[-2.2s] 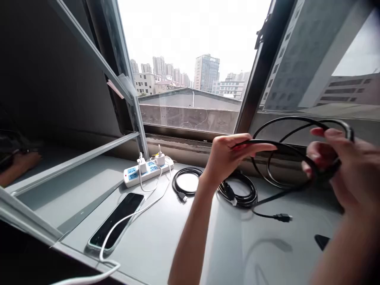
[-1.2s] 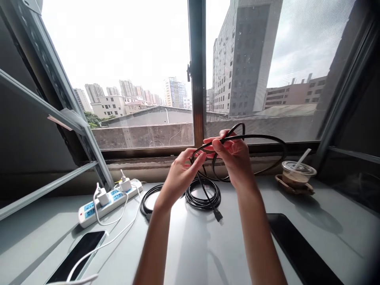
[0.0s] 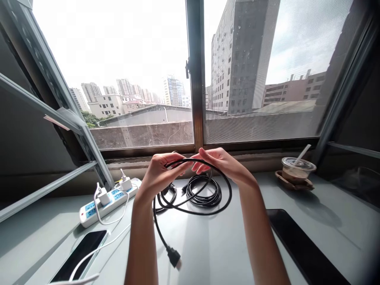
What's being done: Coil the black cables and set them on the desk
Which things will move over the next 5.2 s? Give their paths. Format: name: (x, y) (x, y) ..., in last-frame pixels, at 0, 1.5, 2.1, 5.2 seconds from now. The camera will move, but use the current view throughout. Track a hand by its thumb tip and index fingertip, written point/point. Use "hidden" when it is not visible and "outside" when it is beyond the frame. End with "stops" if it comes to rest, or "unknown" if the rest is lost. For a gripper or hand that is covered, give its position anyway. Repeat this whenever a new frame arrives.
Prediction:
black HDMI cable: (193, 187) (191, 172) (232, 148) (196, 166)
left hand: (193, 164)/(189, 167) (179, 155)/(181, 138) (126, 164)/(134, 135) (220, 167)/(221, 157)
right hand: (197, 153)/(189, 168) (209, 144)/(199, 147) (292, 132)/(281, 135) (214, 152)/(218, 133)

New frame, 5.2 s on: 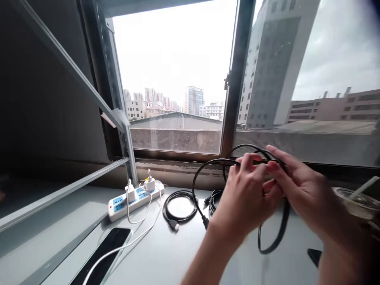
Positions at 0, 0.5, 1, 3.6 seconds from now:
black HDMI cable: (243, 178) (270, 246) outside (272, 188)

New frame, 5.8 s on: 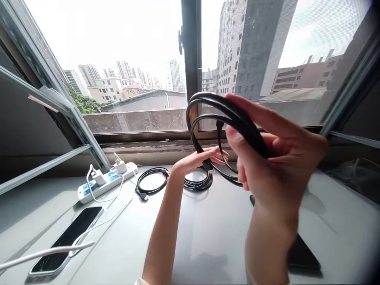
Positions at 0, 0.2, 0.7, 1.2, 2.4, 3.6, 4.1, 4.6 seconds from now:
black HDMI cable: (223, 135) (241, 115) (209, 137) (204, 150) (188, 151) (195, 172) (200, 173) (200, 173)
left hand: (220, 146)/(224, 156) (204, 127)/(213, 147) (186, 126)/(184, 139) (171, 121)/(186, 145) (165, 115)/(155, 143) (174, 157)/(169, 161) unknown
right hand: (229, 131)/(227, 99) (253, 114)/(267, 81) (222, 123)/(228, 91) (214, 123)/(203, 114) (191, 142)/(189, 111) (200, 161)/(196, 155) (189, 146)/(185, 142) (192, 124)/(184, 126)

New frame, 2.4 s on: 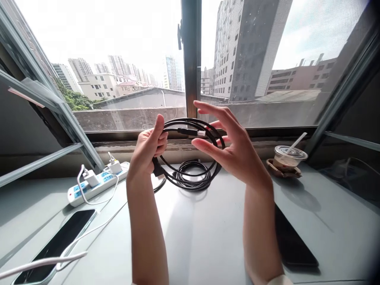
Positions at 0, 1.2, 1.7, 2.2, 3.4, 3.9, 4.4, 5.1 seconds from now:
black HDMI cable: (189, 150) (194, 172) (200, 174) stops
black HDMI cable: (159, 184) (159, 184) hidden hidden (186, 150) (193, 130) (213, 143) (230, 166)
left hand: (166, 112)/(154, 142) (172, 157)/(167, 160) unknown
right hand: (194, 141)/(193, 108) (198, 160)/(195, 155) (190, 145)/(185, 141) (193, 122)/(184, 125) (188, 178)/(177, 184) (183, 137)/(177, 121) (193, 137)/(198, 129) (242, 117)/(227, 112)

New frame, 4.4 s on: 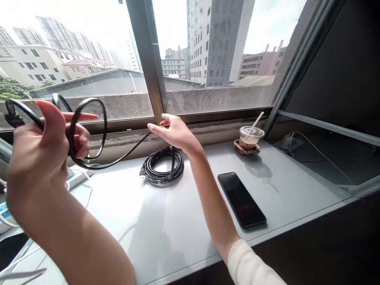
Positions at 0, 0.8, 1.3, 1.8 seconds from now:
black HDMI cable: (83, 133) (121, 152) (121, 148) (121, 144)
left hand: (41, 87)/(91, 121) outside/(57, 129) unknown
right hand: (146, 127)/(156, 117) (196, 99)/(181, 94) unknown

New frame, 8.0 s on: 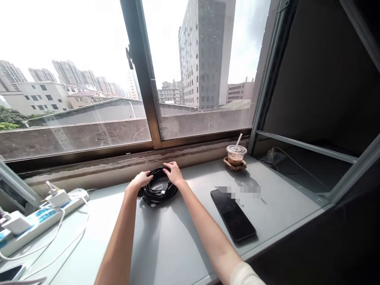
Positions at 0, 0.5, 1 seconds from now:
left hand: (155, 174)/(152, 173) (148, 181)/(149, 175) (134, 189)/(137, 190)
right hand: (163, 169)/(164, 165) (172, 168)/(172, 166) (180, 174)/(183, 175)

